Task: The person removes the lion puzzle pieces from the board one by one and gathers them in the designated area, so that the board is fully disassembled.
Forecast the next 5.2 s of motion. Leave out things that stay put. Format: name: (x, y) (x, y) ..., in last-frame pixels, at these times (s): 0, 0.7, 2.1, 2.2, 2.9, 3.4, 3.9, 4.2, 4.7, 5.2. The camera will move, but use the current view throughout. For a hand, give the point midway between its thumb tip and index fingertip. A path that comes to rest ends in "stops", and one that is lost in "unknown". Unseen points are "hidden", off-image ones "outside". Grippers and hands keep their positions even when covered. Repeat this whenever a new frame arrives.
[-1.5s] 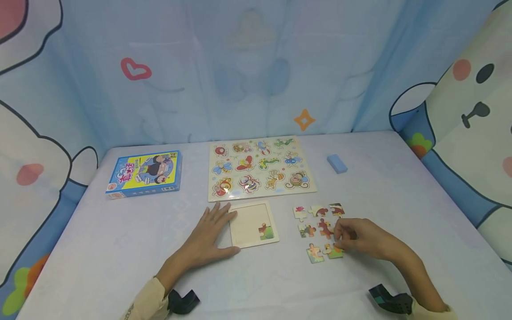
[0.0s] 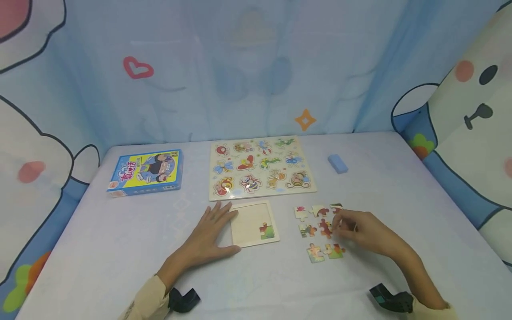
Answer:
green and brown corner puzzle piece: (267, 232) (267, 232) (267, 234) (267, 234) (265, 233) (265, 231) (265, 231) (271, 228) (309, 227) (343, 238)
right hand: (344, 229) (288, 225) (280, 232) (280, 232) (278, 230) (278, 230) (279, 227) (284, 223) (322, 223) (354, 234)

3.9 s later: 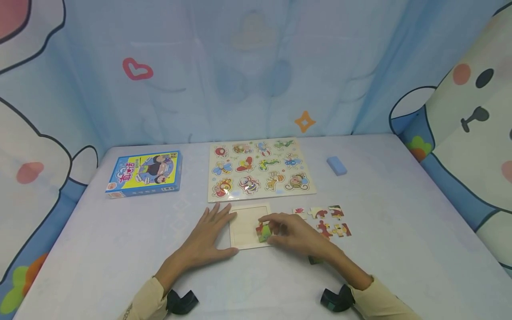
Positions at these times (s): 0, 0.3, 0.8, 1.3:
green and brown corner puzzle piece: (264, 232) (269, 230) (308, 229) (341, 239)
right hand: (277, 228) (283, 225) (320, 225) (352, 235)

